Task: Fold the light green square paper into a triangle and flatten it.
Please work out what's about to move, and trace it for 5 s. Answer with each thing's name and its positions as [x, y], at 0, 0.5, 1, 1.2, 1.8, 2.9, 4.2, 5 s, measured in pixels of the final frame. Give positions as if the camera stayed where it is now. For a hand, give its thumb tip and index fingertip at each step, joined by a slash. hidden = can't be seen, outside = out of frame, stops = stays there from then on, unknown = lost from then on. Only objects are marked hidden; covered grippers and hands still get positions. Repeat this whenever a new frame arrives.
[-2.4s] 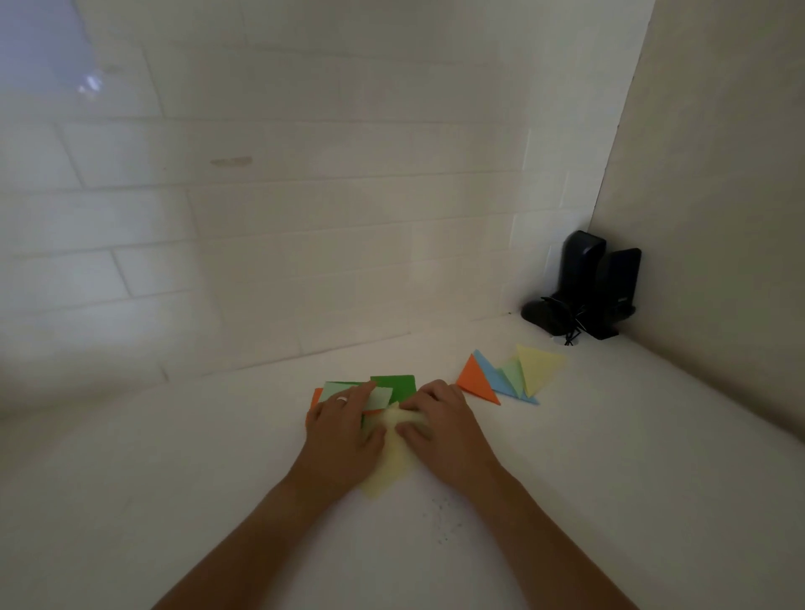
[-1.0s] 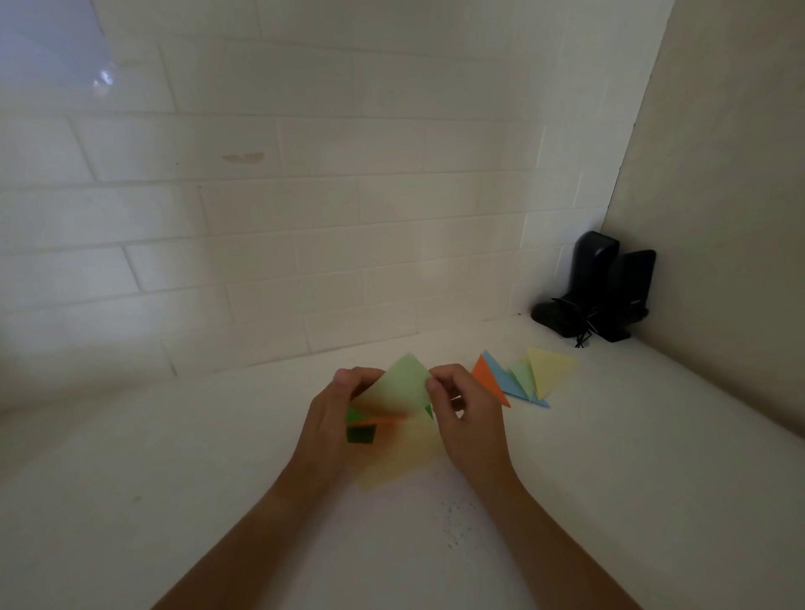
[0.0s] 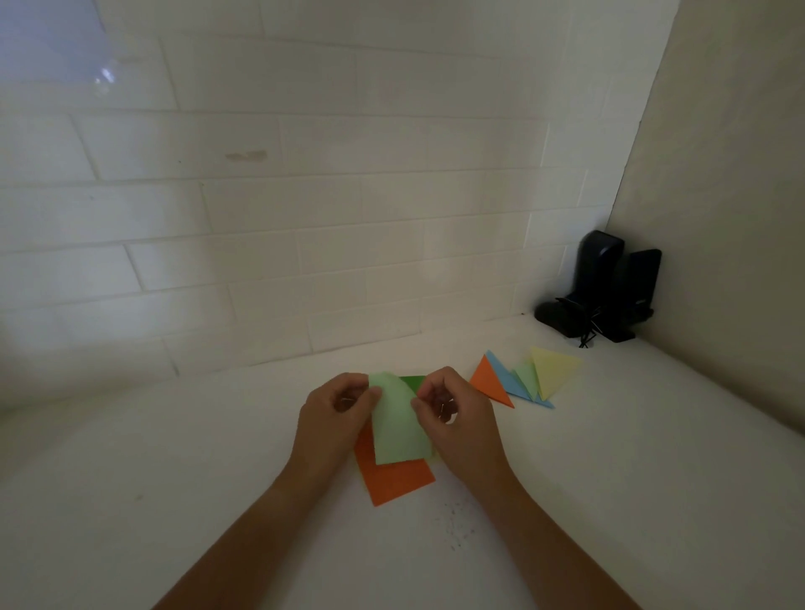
light green paper: [398, 421] [391, 422] [398, 447] [400, 452] [390, 418] [391, 421] stops
left hand: [375, 390]/[378, 389] [373, 378]/[388, 390] [404, 414]/[398, 384] [411, 421]/[402, 389] [405, 411]/[404, 386] [393, 398]/[404, 389] [390, 397]/[400, 389] [400, 407]/[409, 390]
right hand: [418, 402]/[423, 400] [402, 417]/[399, 409] [408, 400]/[407, 381] [413, 402]/[403, 392] [408, 400]/[401, 399] [413, 394]/[412, 403] [427, 382]/[424, 405] [421, 389]/[422, 410]

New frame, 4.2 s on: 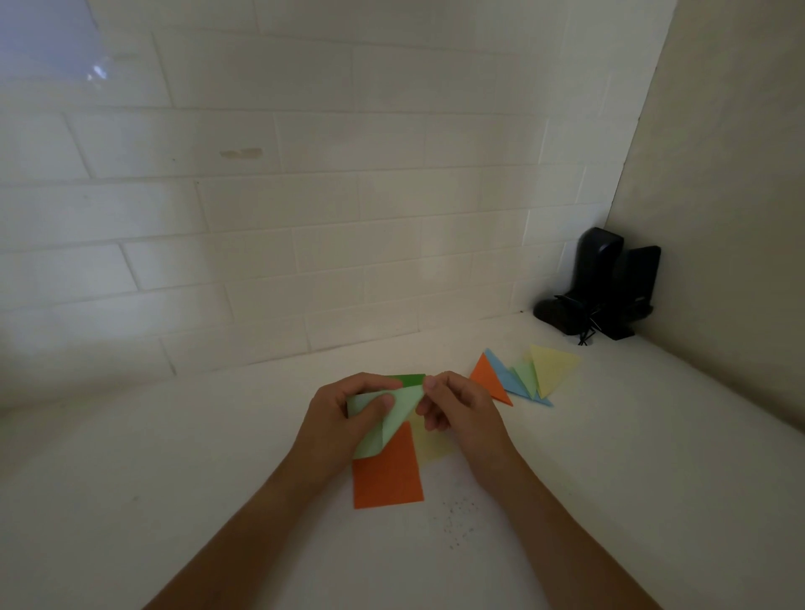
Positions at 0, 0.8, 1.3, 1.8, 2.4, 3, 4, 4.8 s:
light green paper: [385, 419] [387, 425] [387, 426] [386, 424] [385, 426] [387, 431] [403, 440] [409, 444]
left hand: [387, 396]/[398, 387] [398, 405]/[406, 389] [397, 408]/[406, 390] [395, 405]/[404, 390] [393, 403]/[405, 389] [395, 406]/[408, 390] [394, 408]/[397, 409] [377, 392]/[383, 401]
right hand: [425, 380]/[422, 403] [419, 388]/[420, 408] [419, 386]/[421, 410] [423, 383]/[421, 409] [416, 389]/[420, 407] [416, 392]/[414, 401] [407, 396]/[413, 415] [397, 409]/[405, 425]

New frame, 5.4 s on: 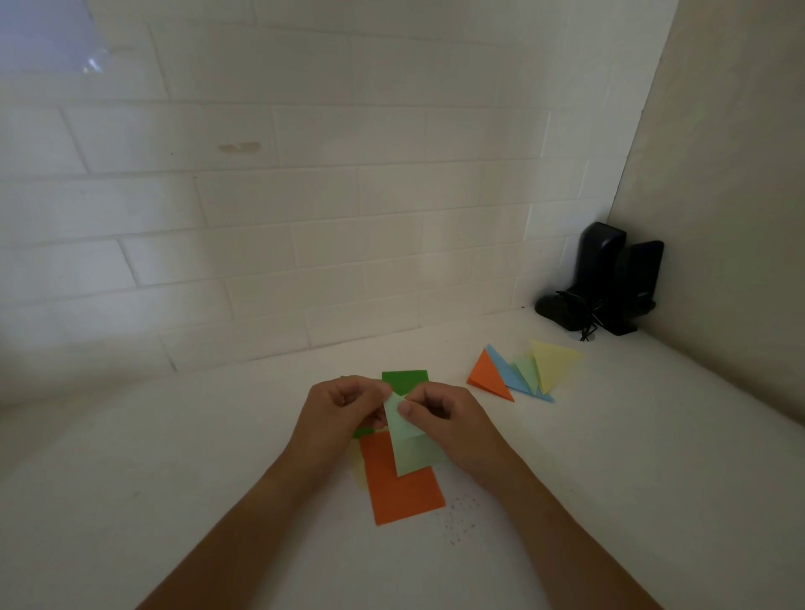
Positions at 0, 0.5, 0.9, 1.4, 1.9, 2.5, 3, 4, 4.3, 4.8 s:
light green paper: [411, 440] [413, 447] [416, 449] [412, 436] [404, 432] [396, 426] [400, 419] [408, 444] [404, 437] [410, 422]
left hand: [384, 388]/[392, 399] [393, 400]/[397, 411] [393, 401]/[394, 415] [399, 405]/[398, 414] [385, 390]/[382, 406] [383, 391]/[388, 400] [394, 400]/[401, 401] [381, 389]/[385, 402] [383, 386]/[382, 404] [378, 392]/[378, 404]
right hand: [399, 402]/[406, 419] [398, 406]/[401, 418] [401, 406]/[403, 417] [406, 397]/[411, 410] [402, 396]/[407, 412] [404, 398]/[411, 414] [410, 391]/[417, 405] [402, 402]/[405, 416] [403, 401]/[407, 416] [417, 392]/[419, 405]

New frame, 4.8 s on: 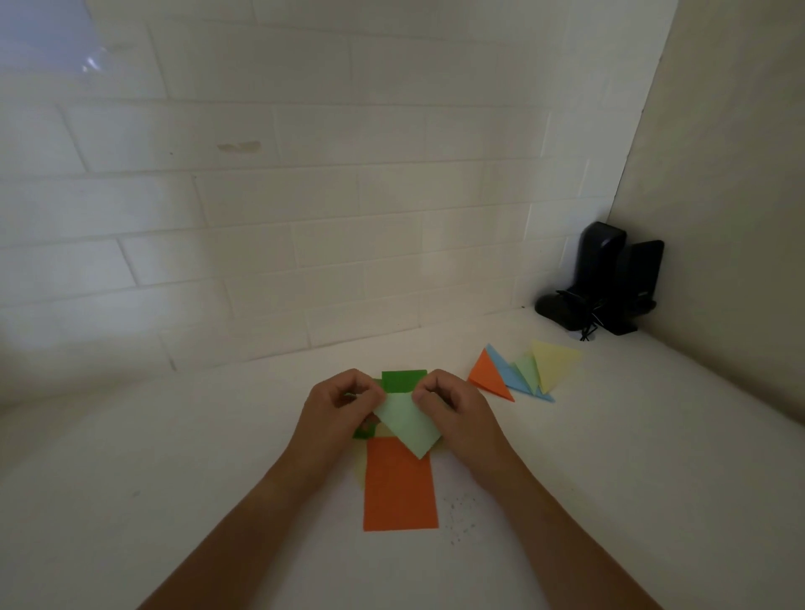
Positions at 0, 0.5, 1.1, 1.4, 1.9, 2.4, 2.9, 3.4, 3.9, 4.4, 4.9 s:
light green paper: [410, 421] [416, 401] [400, 402] [398, 394] [404, 413] [403, 410] [402, 420] [401, 428] [406, 434] [403, 442] [399, 439]
left hand: [377, 392]/[378, 404] [393, 396]/[392, 399] [378, 392]/[377, 395] [381, 393]/[385, 384] [374, 400]/[380, 396] [382, 390]/[378, 391] [389, 390]/[384, 388] [388, 388]/[396, 394] [394, 392]/[401, 399] [394, 396]/[398, 410] [389, 394]/[395, 412]
right hand: [417, 391]/[419, 405] [400, 397]/[403, 385] [405, 400]/[406, 387] [413, 397]/[410, 385] [419, 399]/[408, 392] [427, 400]/[409, 396] [402, 397]/[401, 414] [398, 398]/[398, 413] [404, 397]/[404, 412] [401, 404]/[402, 419] [402, 405]/[404, 419]

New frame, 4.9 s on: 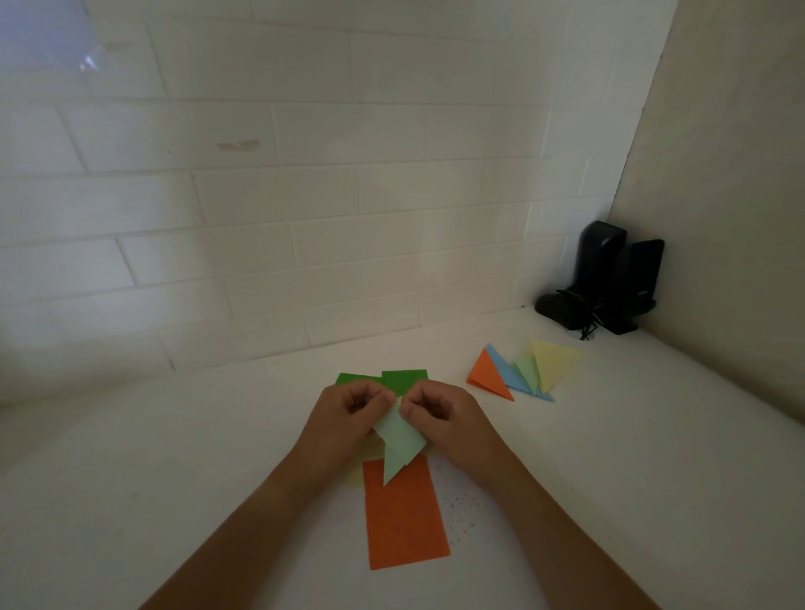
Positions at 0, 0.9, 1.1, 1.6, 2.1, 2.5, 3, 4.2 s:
light green paper: [399, 439] [383, 414] [385, 414] [382, 406] [402, 407] [393, 409] [392, 409] [403, 400]
left hand: [388, 394]/[395, 412] [376, 381]/[382, 398] [376, 382]/[383, 395] [393, 386]/[382, 402] [399, 410]/[387, 382] [393, 397]/[390, 384] [374, 383]/[387, 391] [397, 411]/[397, 410]
right hand: [401, 404]/[404, 418] [409, 402]/[412, 418] [410, 401]/[414, 418] [405, 401]/[409, 416] [418, 385]/[421, 394] [397, 401]/[403, 411] [399, 401]/[404, 410] [412, 390]/[413, 399]

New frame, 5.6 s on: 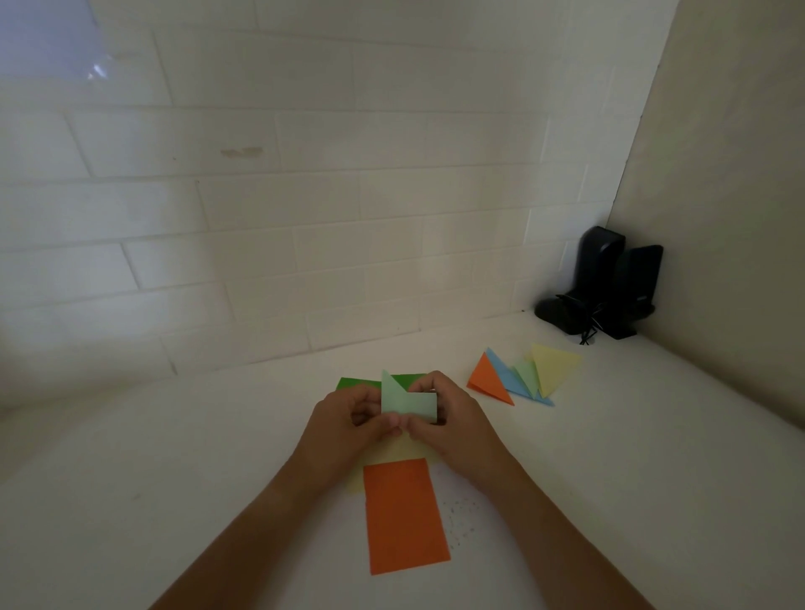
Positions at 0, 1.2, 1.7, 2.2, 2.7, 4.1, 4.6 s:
light green paper: [405, 400] [387, 401] [389, 401] [379, 398] [379, 401] [370, 388] [370, 389]
left hand: [398, 417]/[399, 409] [382, 392]/[380, 405] [392, 403]/[388, 398] [388, 400]/[381, 399] [386, 395]/[386, 400] [385, 399]/[387, 401] [387, 402]/[387, 401]
right hand: [398, 417]/[410, 400] [408, 404]/[417, 386] [409, 399]/[405, 382] [409, 398]/[403, 397] [406, 403]/[401, 415] stops

